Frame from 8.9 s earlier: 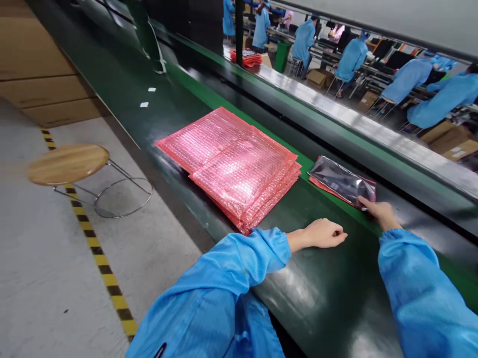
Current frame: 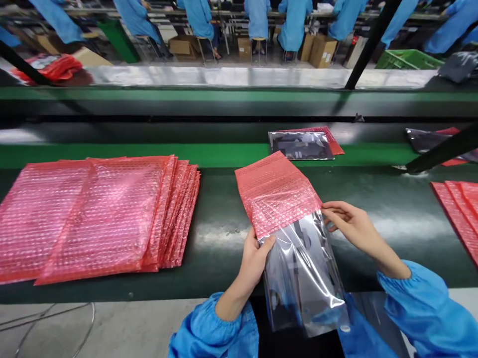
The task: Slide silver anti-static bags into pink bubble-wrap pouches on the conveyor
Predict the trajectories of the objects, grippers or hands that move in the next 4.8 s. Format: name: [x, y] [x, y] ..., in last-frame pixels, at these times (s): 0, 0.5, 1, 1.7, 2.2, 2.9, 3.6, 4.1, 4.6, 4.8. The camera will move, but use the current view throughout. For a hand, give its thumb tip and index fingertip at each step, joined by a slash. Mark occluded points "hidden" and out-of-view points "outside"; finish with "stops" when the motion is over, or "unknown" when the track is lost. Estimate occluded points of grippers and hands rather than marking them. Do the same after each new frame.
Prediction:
silver anti-static bag: [299, 264] [287, 295] [285, 293] [292, 292] [295, 292] [296, 310] hidden hidden hidden hidden
pink bubble-wrap pouch: [278, 194] [279, 215] [286, 232] [294, 224] [289, 242] [296, 278] [274, 174] [250, 203] [30, 228] [32, 228]
left hand: [276, 234]/[269, 223] [262, 251]/[257, 245] [247, 280]/[244, 302] [251, 259]/[249, 264] [252, 303]/[250, 316] outside [202, 133]/[221, 147] [218, 202]/[219, 207] [8, 244]/[9, 244] [21, 259]/[14, 265]
right hand: [323, 214]/[320, 207] [320, 258]/[317, 264] [321, 291]/[321, 306] [322, 280]/[322, 291] [330, 309]/[329, 312] unknown

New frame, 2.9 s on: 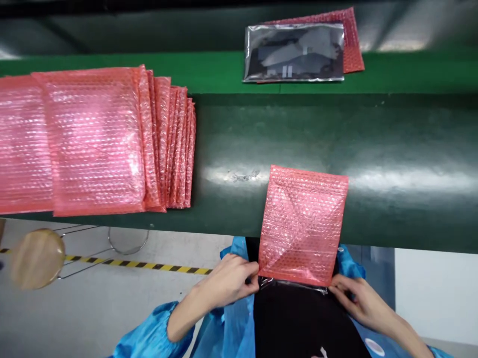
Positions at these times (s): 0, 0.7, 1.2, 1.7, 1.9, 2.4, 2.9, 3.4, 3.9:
pink bubble-wrap pouch: [302, 226] [301, 91] [256, 145] outside [3, 162] outside stops
silver anti-static bag: [294, 53] [294, 53] [294, 53] [294, 53] [294, 53] [294, 53] [294, 53] [220, 65] [261, 130]
pink bubble-wrap pouch: [347, 42] [347, 42] [347, 42] [347, 42] [347, 42] [347, 42] [347, 42] [228, 51] [255, 133]

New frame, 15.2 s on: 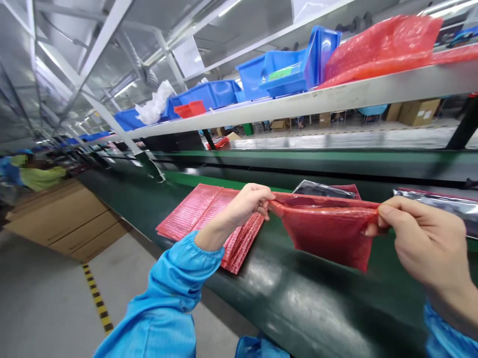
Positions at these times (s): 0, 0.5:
pink bubble-wrap pouch: [329, 231] [326, 247]
left hand: [281, 198]/[268, 208] [301, 231]/[308, 242]
right hand: [376, 208]/[376, 229] [301, 279]/[302, 295]

